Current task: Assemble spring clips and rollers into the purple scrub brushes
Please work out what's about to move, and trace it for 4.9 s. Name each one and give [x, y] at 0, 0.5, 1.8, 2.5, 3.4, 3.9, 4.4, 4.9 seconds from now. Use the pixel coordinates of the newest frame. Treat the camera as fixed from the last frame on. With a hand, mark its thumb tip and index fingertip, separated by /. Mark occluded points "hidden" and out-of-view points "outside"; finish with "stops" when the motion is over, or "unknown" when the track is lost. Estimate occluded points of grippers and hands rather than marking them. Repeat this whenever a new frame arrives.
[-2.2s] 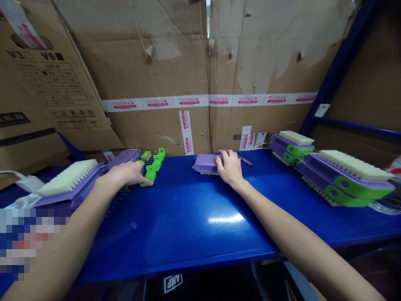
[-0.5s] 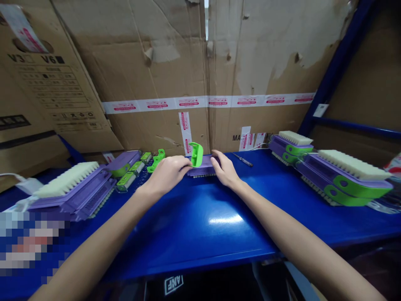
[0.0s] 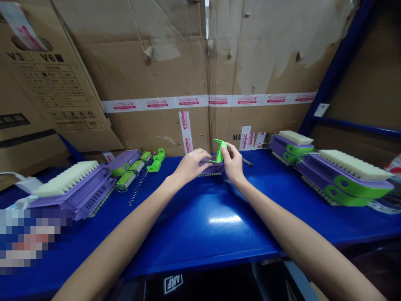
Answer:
purple scrub brush: [207, 167] [198, 162] [199, 163] [196, 165] [192, 166] stops
green U-shaped end cap: [220, 151] [226, 156] [216, 162] [214, 165] [211, 166] stops
left hand: [211, 164]/[212, 160] [199, 170]/[193, 155] [204, 177]/[197, 153] [206, 173]/[205, 153] [201, 173]/[201, 157] stops
right hand: [224, 146]/[220, 144] [230, 149]/[226, 152] [213, 158]/[214, 156] [211, 162]/[213, 156] [209, 164]/[211, 153] stops

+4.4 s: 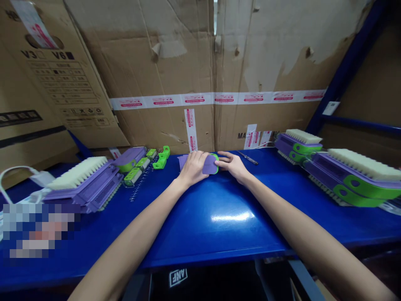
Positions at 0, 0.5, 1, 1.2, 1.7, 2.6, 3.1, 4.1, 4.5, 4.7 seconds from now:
purple scrub brush: [199, 164] [199, 164] [198, 164] [198, 164] [200, 165] [201, 164] [207, 160] stops
left hand: [207, 169]/[210, 155] [207, 170]/[209, 155] [207, 170]/[208, 155] [207, 170]/[207, 155] [209, 170]/[210, 153] [211, 172]/[210, 152] [205, 170]/[200, 148] [203, 164]/[200, 154] [204, 166]/[200, 153] [201, 159]/[196, 152]
right hand: [214, 162]/[216, 153] [214, 162]/[216, 153] [213, 163]/[215, 154] [214, 163]/[216, 153] [213, 164]/[215, 154] [213, 163]/[214, 155] [220, 156]/[223, 152] [224, 154]/[226, 149] [219, 159]/[217, 150] [218, 160]/[217, 151]

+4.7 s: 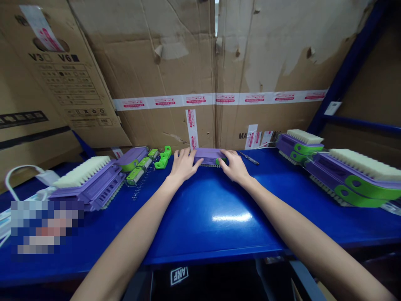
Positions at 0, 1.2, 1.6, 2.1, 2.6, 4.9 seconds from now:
left hand: [202, 159]/[197, 151] [144, 177]/[148, 167] [145, 180]/[149, 173] [147, 175]/[150, 166] [149, 175]/[151, 166] unknown

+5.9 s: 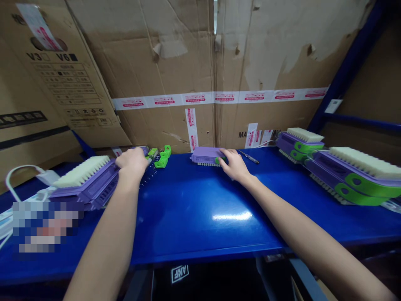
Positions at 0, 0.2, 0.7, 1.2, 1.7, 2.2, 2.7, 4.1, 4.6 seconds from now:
purple scrub brush: [209, 156] [209, 156] [209, 155] [214, 151] stops
small green clip: hidden hidden [184, 160] [180, 159] [181, 157] [182, 155] [212, 164] [215, 171] [214, 171]
long metal coil spring: [147, 179] [147, 179] [147, 179] [147, 179] [147, 179] [147, 179] [147, 179] [181, 190] [206, 174]
left hand: [150, 159]/[144, 156] [161, 156]/[159, 152] [188, 162]/[187, 160] [185, 159]/[182, 158] [184, 158]/[183, 159] [180, 152]/[178, 155] [208, 162]/[207, 164] [192, 186]/[191, 184] [210, 165]/[212, 157]
right hand: [219, 158]/[218, 151] [219, 158]/[218, 151] [214, 166]/[209, 160] [219, 164]/[215, 153] [220, 164]/[217, 154] [220, 163]/[216, 153] [210, 166]/[205, 158] [216, 167]/[211, 159] [214, 168]/[207, 164]

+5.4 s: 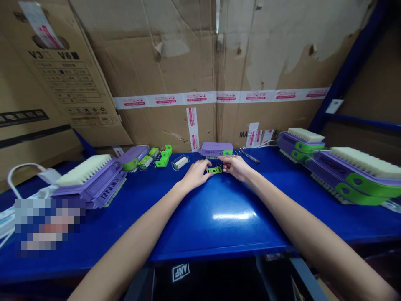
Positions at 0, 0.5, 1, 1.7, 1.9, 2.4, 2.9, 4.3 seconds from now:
small green clip: [214, 170] [212, 169] [212, 163] [213, 161] [212, 160] [210, 160] [210, 158] [212, 162]
long metal coil spring: [233, 156] [234, 157] [232, 155] [234, 153] [233, 154] [227, 160] [226, 158] [225, 163]
left hand: [212, 173]/[212, 168] [212, 169]/[213, 168] [215, 170]/[211, 156] [217, 164]/[213, 155] [213, 164]/[212, 154] stops

